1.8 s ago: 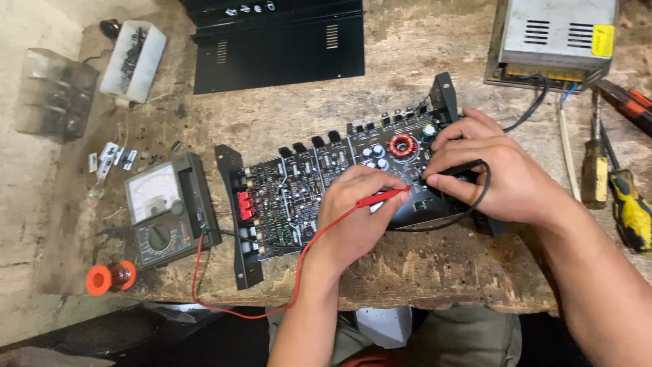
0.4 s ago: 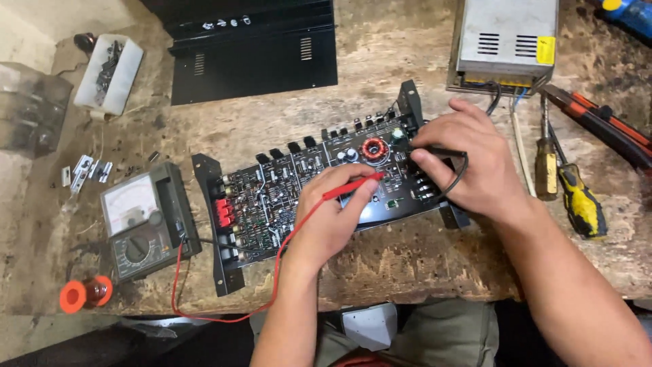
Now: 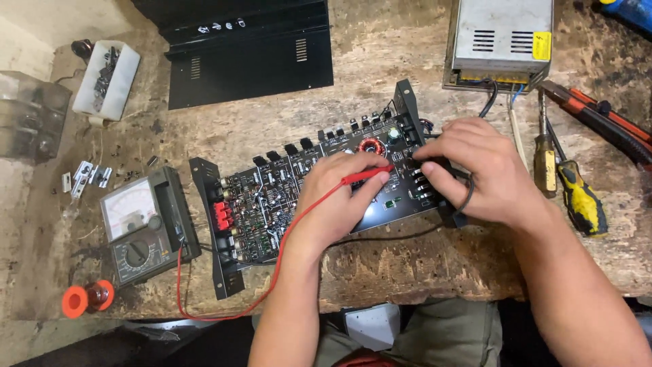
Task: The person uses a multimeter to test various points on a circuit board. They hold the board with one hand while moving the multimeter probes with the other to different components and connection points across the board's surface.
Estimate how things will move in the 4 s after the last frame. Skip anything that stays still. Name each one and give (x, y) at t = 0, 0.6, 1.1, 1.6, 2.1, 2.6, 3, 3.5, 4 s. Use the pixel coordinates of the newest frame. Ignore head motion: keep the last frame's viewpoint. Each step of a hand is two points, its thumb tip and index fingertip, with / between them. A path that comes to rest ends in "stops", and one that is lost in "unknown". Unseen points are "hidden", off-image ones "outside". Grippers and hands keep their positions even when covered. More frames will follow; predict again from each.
red multimeter probe: (367, 174) (373, 188) (376, 191) (371, 184) (375, 185) (375, 183) (377, 183) (377, 183) (382, 181)
black multimeter probe: (438, 163) (439, 177) (437, 178) (437, 171) (439, 155) (434, 161) (430, 163) (429, 158) (439, 152)
left hand: (386, 174)/(388, 166) (392, 188)/(392, 181) (395, 189)/(399, 181) (386, 181)/(391, 172) (391, 180)/(396, 167) (395, 180)/(397, 170) (394, 180)/(397, 169) stops
right hand: (423, 165)/(417, 157) (419, 176)/(421, 180) (416, 181)/(413, 180) (417, 171)/(416, 173) (419, 159)/(415, 144) (415, 159)/(420, 161) (409, 163)/(416, 164) (412, 155)/(420, 161) (421, 147)/(428, 157)

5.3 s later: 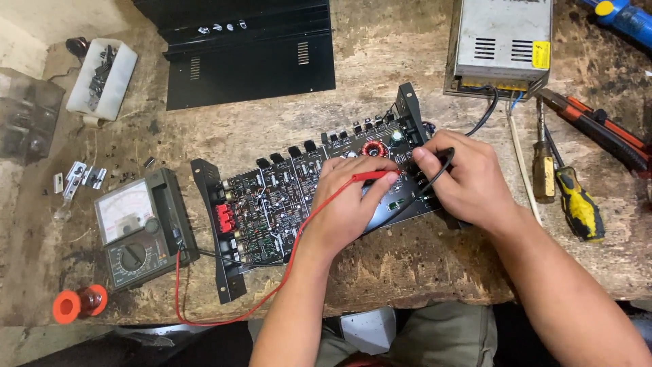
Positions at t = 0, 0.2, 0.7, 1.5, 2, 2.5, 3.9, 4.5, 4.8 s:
red multimeter probe: (374, 175) (375, 176) (375, 177) (376, 176) (377, 176) (360, 174) (324, 163) (329, 164) (336, 206)
black multimeter probe: (436, 155) (438, 158) (439, 156) (447, 149) (435, 152) (432, 160) (420, 174) (407, 183) (405, 184)
left hand: (394, 176)/(398, 169) (394, 177)/(396, 170) (392, 178)/(396, 171) (391, 183)/(393, 186) (394, 177)/(394, 173) (378, 173)/(378, 167) (344, 156)/(347, 156) (351, 161)/(353, 164) (359, 200)/(358, 183)
right hand: (418, 146)/(422, 162) (417, 149)/(424, 167) (419, 147)/(424, 164) (424, 145)/(425, 158) (418, 152)/(423, 157) (415, 158)/(415, 161) (397, 179)/(399, 172) (389, 189)/(383, 179) (392, 191)/(388, 183)

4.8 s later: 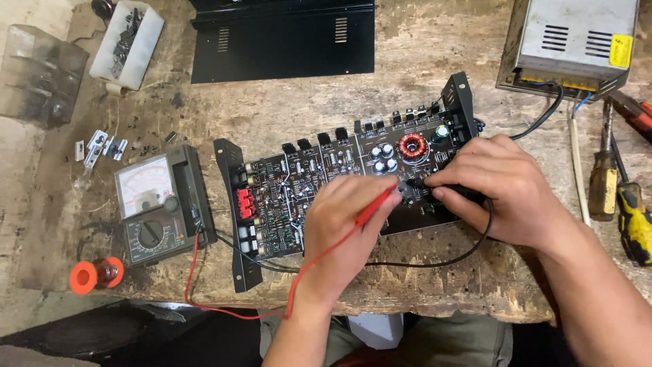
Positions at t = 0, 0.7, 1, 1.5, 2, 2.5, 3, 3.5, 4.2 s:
black multimeter probe: (450, 189) (450, 187) (449, 187) (444, 182) (452, 177) (469, 177) (465, 182) (464, 179) (475, 180)
right hand: (433, 194)/(430, 185) (433, 194)/(429, 184) (434, 191)/(431, 183) (434, 187)/(429, 177) (437, 179)/(434, 169) (443, 182)/(452, 173) (439, 183)/(443, 183) (439, 184)/(443, 183) (450, 179)/(448, 181)

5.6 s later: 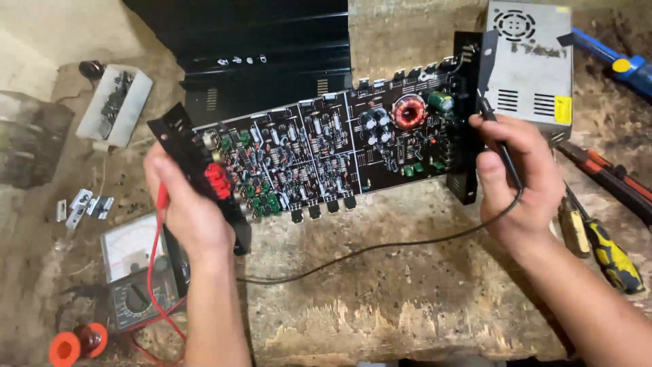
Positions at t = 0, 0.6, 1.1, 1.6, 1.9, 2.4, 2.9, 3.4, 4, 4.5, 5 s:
amplifier circuit board with black end plates: (326, 151) (334, 135) stops
red multimeter probe: (163, 194) (186, 162) (190, 162) (192, 161) (194, 162) (194, 163) (197, 164) (195, 166) (196, 166) (192, 166) (193, 160)
black multimeter probe: (493, 124) (455, 173) (453, 174) (454, 180) (447, 179) (445, 177) (450, 178) (450, 177) (452, 179) (434, 177) (428, 171)
left hand: (157, 160)/(175, 140) (176, 125)/(182, 105) (181, 122)/(191, 120) (186, 124)/(190, 111) (192, 126)/(192, 111) (192, 126)/(196, 119) (193, 126)/(194, 114) (190, 127)/(197, 127) (194, 128)/(191, 116) (189, 129)/(189, 116) (190, 126)/(189, 109)
right hand: (491, 153)/(489, 130) (450, 166)/(446, 169) (437, 162)/(434, 162) (433, 169)/(431, 170) (423, 170)/(425, 166) (421, 169)/(421, 168) (424, 168)/(427, 169) (426, 168)/(428, 167) (423, 169)/(426, 169) (413, 174)/(414, 169) (413, 169)/(414, 167)

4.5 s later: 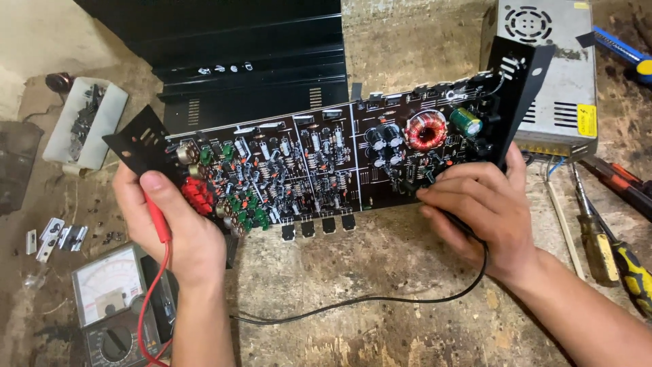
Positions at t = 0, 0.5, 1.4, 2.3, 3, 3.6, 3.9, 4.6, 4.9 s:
red multimeter probe: (157, 219) (156, 214) (157, 216) (160, 211) (160, 209) (161, 204) stops
black multimeter probe: (446, 213) (438, 204) (439, 204) (440, 200) (440, 198) (437, 198) (440, 195) (429, 188) (432, 186)
left hand: (148, 180)/(153, 155) (147, 178)/(150, 149) (150, 178)/(155, 154) (157, 179)/(157, 150) (161, 181)/(156, 152) (163, 178)/(160, 149) stops
right hand: (422, 209)/(423, 204) (420, 202)/(422, 199) (422, 202)/(423, 199) (421, 198)/(424, 193) (423, 197)/(424, 193) (418, 198)/(422, 192) (426, 196)/(425, 195) (418, 194)/(416, 180) (418, 191)/(415, 177)

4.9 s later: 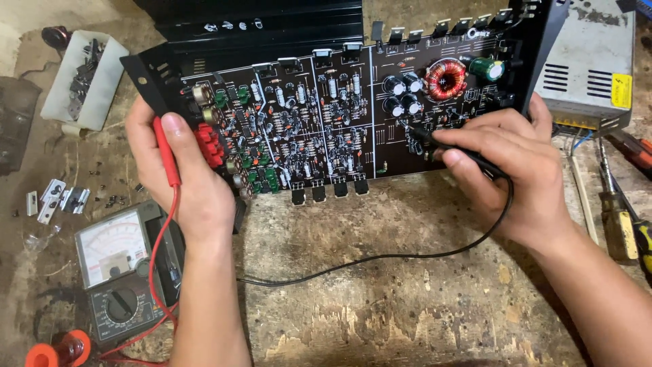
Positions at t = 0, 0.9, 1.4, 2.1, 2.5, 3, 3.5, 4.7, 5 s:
black multimeter probe: (458, 151) (435, 161) (430, 168) (465, 156) (460, 155) (459, 153) (467, 153) (472, 151) (474, 145)
right hand: (443, 156)/(440, 142) (426, 165)/(422, 154) (422, 174)/(416, 161) (456, 158)/(448, 140) (449, 155)/(443, 138) (452, 154)/(444, 137) (461, 154)/(451, 141) (472, 148)/(460, 135) (478, 143)/(466, 127)

